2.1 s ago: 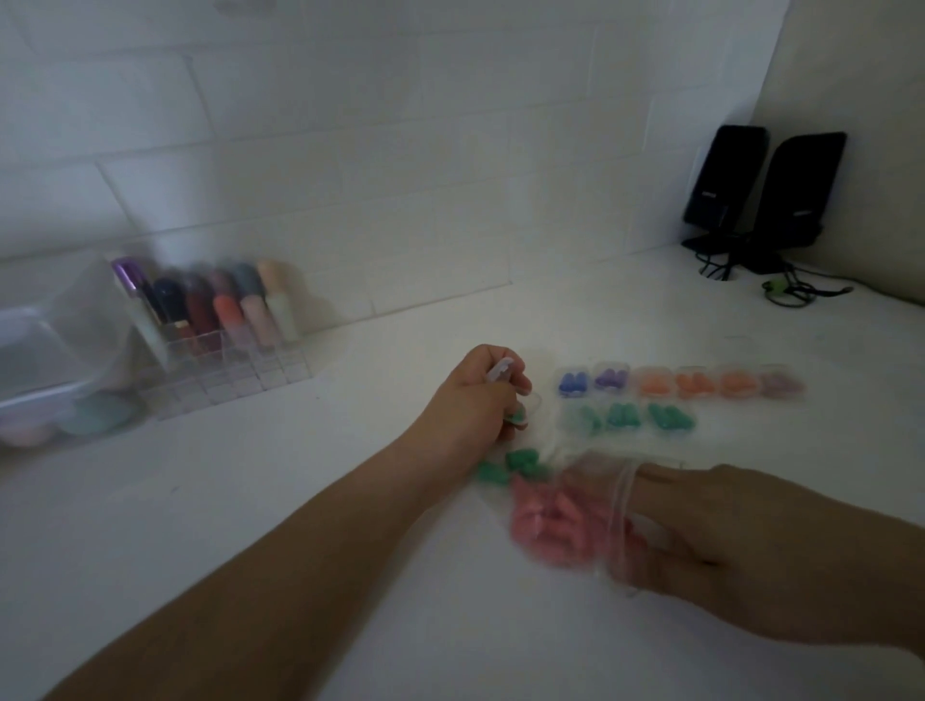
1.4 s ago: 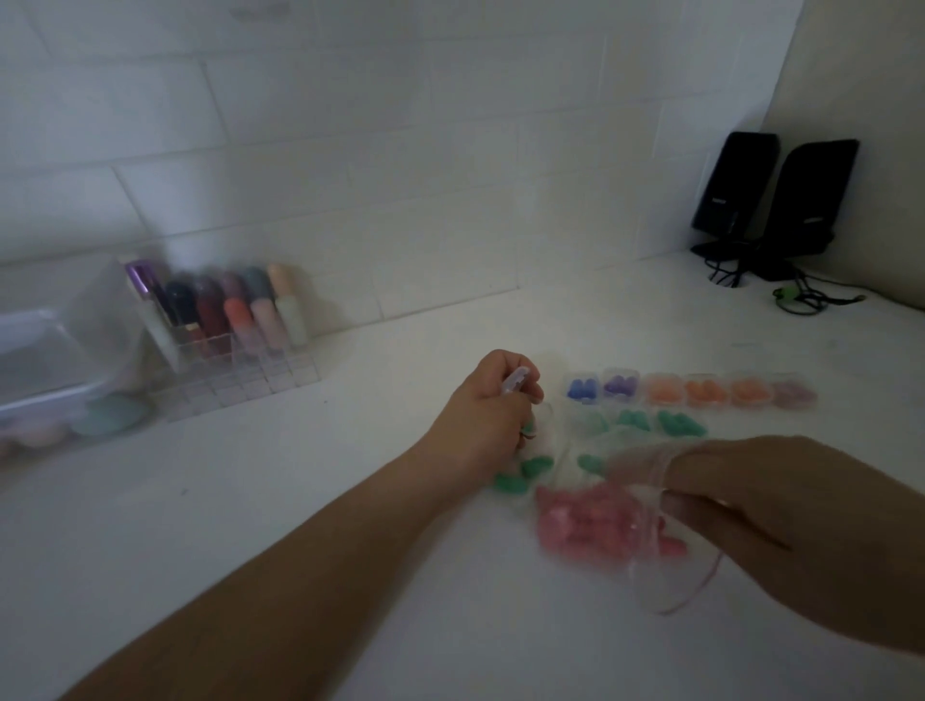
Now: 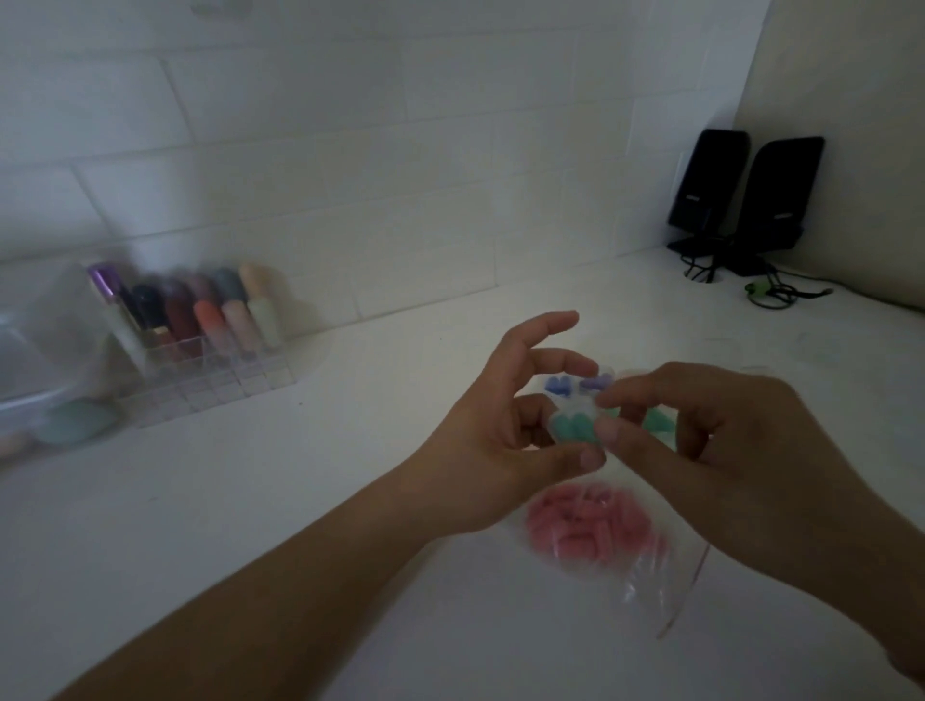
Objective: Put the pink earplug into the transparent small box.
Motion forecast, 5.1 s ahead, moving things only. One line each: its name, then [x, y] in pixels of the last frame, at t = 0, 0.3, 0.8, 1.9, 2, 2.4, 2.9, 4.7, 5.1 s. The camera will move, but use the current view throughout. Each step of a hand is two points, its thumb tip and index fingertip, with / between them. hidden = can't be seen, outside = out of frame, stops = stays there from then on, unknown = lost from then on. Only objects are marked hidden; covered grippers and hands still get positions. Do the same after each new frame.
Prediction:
small clear box for green earplugs: [577, 421] [601, 406] [700, 403] [693, 417] stops
small clear box for green earplugs: hidden hidden hidden [860, 351] [872, 332] [732, 304] [594, 374] hidden hidden
green foam earplug: [584, 428] [610, 411] [706, 407] hidden hidden [702, 418] stops
left hand: [589, 462]/[577, 325] [611, 455]/[592, 331] [683, 374]/[697, 353] [834, 345]/[848, 347] [850, 335]/[860, 337] [733, 295]/[753, 294] [567, 346]/[613, 338] unknown
right hand: [592, 419]/[583, 419] [616, 413]/[630, 414] [711, 393]/[735, 398] [909, 344]/[908, 337] [910, 337]/[902, 321] [752, 298]/[746, 298] [610, 389]/[609, 351] unknown

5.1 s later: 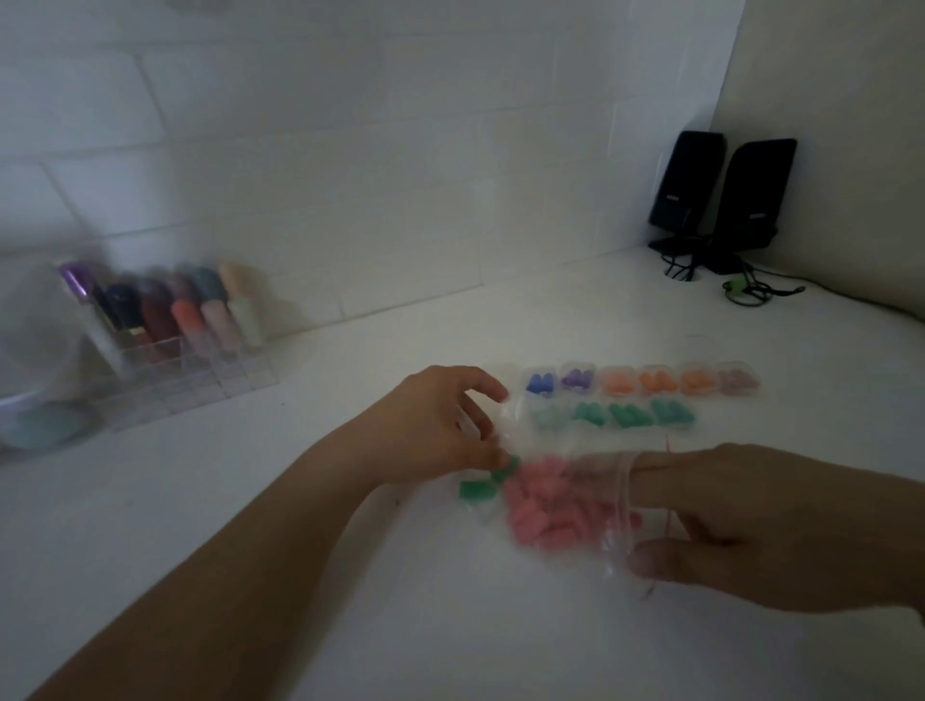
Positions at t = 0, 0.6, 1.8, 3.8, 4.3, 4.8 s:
small clear box for green earplugs: hidden hidden [449, 377] [442, 404] [456, 387] [462, 392]
green foam earplug: [504, 470] hidden [664, 419] [445, 414] [460, 396] [466, 401]

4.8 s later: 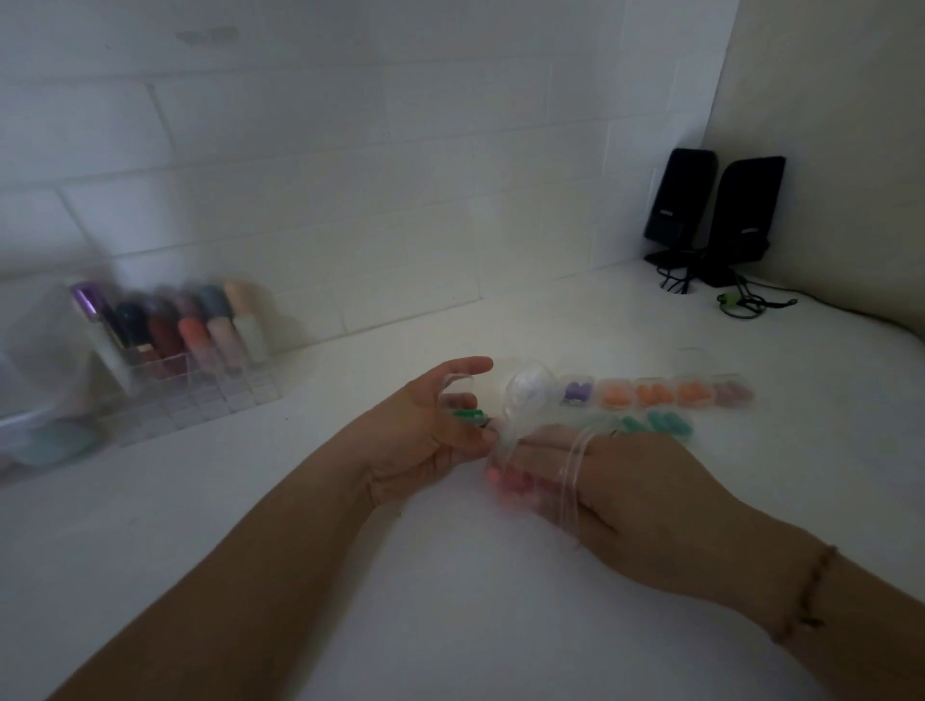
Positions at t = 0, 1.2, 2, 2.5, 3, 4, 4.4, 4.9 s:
clear zip bag of earplugs: [538, 463] [550, 470] [573, 486] [598, 518] [610, 540] stops
small clear box for green earplugs: [462, 406] [471, 415] [454, 405] [472, 385] [530, 417] [548, 428] [544, 435] [579, 402]
green foam earplug: [467, 415] [477, 425] [460, 411] [481, 392] [529, 431] [545, 436] [536, 441] [569, 402]
green foam earplug: hidden [510, 461] [556, 488] [681, 529] [604, 412] [561, 438] [551, 441] [586, 405]
left hand: [487, 451]/[505, 371] [494, 461]/[514, 388] [481, 464]/[499, 367] [485, 361]/[503, 324] [545, 397]/[576, 351] [561, 466]/[582, 351] [562, 421]/[572, 348] [580, 435]/[574, 375]
right hand: [520, 490]/[481, 460] [538, 496]/[515, 492] [587, 499]/[579, 498] [683, 557]/[663, 535] [617, 429]/[590, 412] [567, 472]/[563, 446] [568, 458]/[536, 408] [581, 437]/[604, 401]

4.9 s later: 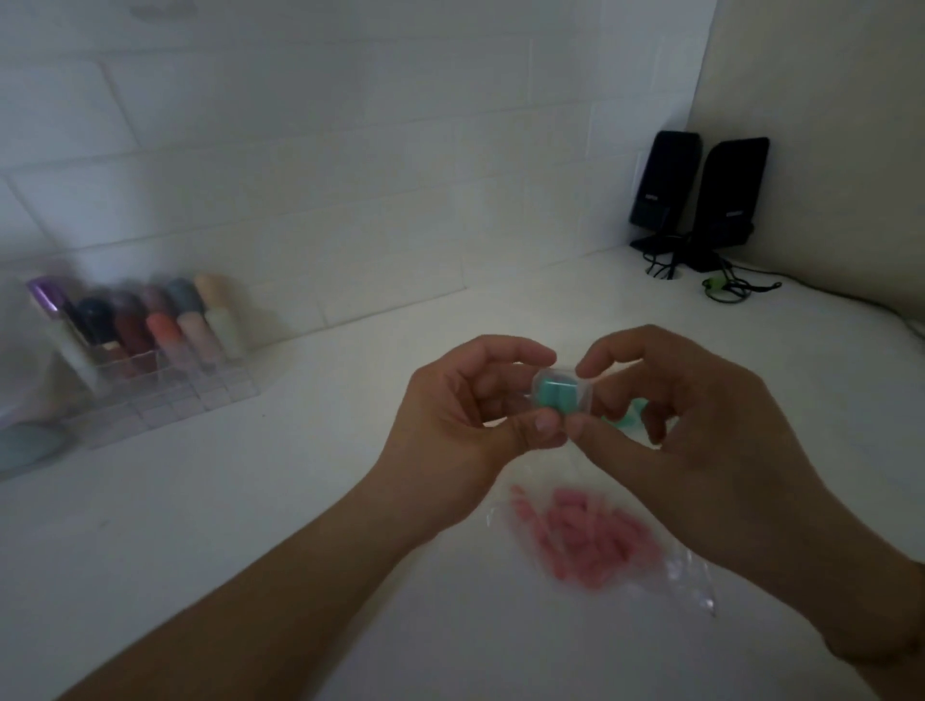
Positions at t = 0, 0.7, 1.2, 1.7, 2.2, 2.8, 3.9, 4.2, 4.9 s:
clear zip bag of earplugs: [596, 535] [596, 535] [596, 535] [596, 535] [596, 535] [596, 535] [578, 504] [608, 517] [608, 517]
small clear box for green earplugs: [559, 392] [716, 400] [700, 409] stops
small clear box for pink earplugs: hidden hidden hidden [708, 315] [643, 337] [587, 396] [537, 408] [552, 407] [584, 405]
green foam earplug: [549, 392] [710, 402] [694, 408] stops
green foam earplug: [567, 395] [724, 402] [711, 409] stops
pink foam earplug: hidden hidden hidden hidden hidden hidden [631, 513] [680, 453] [598, 433]
left hand: [561, 425]/[554, 364] [680, 370]/[686, 347] [699, 328]/[686, 311] [716, 304]/[703, 310] [659, 322]/[649, 323] [606, 396]/[594, 388] [564, 433]/[556, 425] [551, 337]/[573, 377] [581, 365]/[611, 395]
right hand: [561, 427]/[582, 390] [731, 397]/[750, 393] [840, 332]/[835, 332] [849, 302]/[848, 297] [675, 329]/[665, 316] [617, 376]/[625, 385] [641, 511]/[622, 526] [652, 477]/[695, 464] [570, 469]/[588, 423]

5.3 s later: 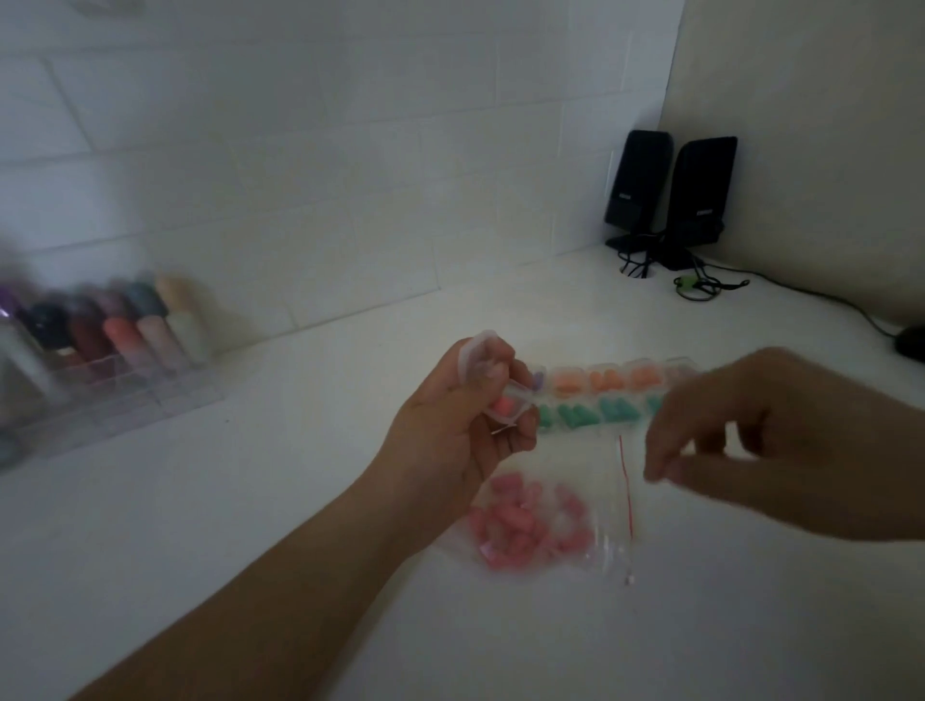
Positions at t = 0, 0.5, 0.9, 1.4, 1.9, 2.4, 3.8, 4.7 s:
clear zip bag of earplugs: [535, 515] [535, 516] [548, 526] [548, 526] [548, 526] [582, 547] [505, 520] [505, 520]
small clear box for pink earplugs: [502, 396] [496, 394] [512, 411] [527, 429] [548, 408] [716, 383] hidden hidden
small clear box for pink earplugs: hidden hidden hidden hidden hidden hidden [820, 373] [539, 393]
pink foam earplug: [503, 406] [495, 402] [503, 417] [521, 435] [540, 415] [708, 386] hidden hidden
pink foam earplug: hidden [588, 530] [563, 412] [542, 430] [556, 408] [725, 382] hidden hidden
left hand: [507, 375]/[513, 370] [510, 366]/[510, 366] [502, 339]/[547, 394] [549, 397]/[587, 374] [566, 435]/[541, 322] [644, 611]/[652, 491] [828, 381]/[827, 341] [530, 398]/[546, 374]
right hand: [645, 468]/[641, 490] [591, 532]/[569, 519] [580, 432]/[574, 430] [583, 403]/[571, 410] [551, 402]/[562, 422] [699, 372]/[738, 368] [867, 282]/[859, 285] [568, 399]/[562, 389]

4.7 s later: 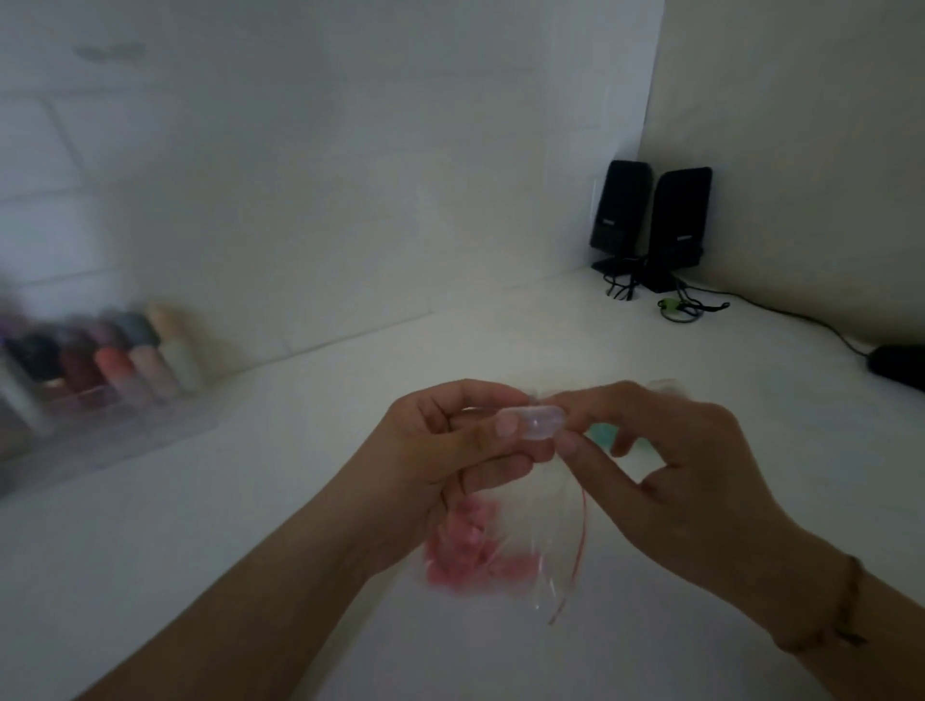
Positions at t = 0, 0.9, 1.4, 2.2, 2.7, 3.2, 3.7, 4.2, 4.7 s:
clear zip bag of earplugs: [499, 542] [499, 542] [486, 540] [505, 563] [505, 563] [466, 554] [445, 567] [474, 605] [474, 605]
small clear box for pink earplugs: [532, 422] [503, 408] [451, 392] [515, 434] [473, 421] [424, 398] [436, 400] [441, 400] [505, 450]
pink foam earplug: [517, 568] [517, 568] [518, 566] [524, 449] [472, 432] [426, 398] [439, 400] [444, 401] [498, 460]
pink foam earplug: hidden hidden hidden hidden hidden hidden hidden [500, 562] [520, 452]
left hand: [524, 429]/[538, 403] [525, 445]/[524, 395] [459, 397]/[464, 373] [520, 394]/[546, 401] [466, 371]/[477, 377] [403, 351]/[412, 368] [410, 359]/[425, 371] [432, 356]/[443, 365] [495, 385]/[533, 411]
right hand: [560, 428]/[554, 417] [555, 432]/[556, 436] [521, 579]/[502, 549] [507, 461]/[520, 420] [592, 522]/[611, 544] [519, 595]/[452, 572] [436, 587]/[413, 573] [475, 566]/[464, 526] [536, 440]/[521, 442]

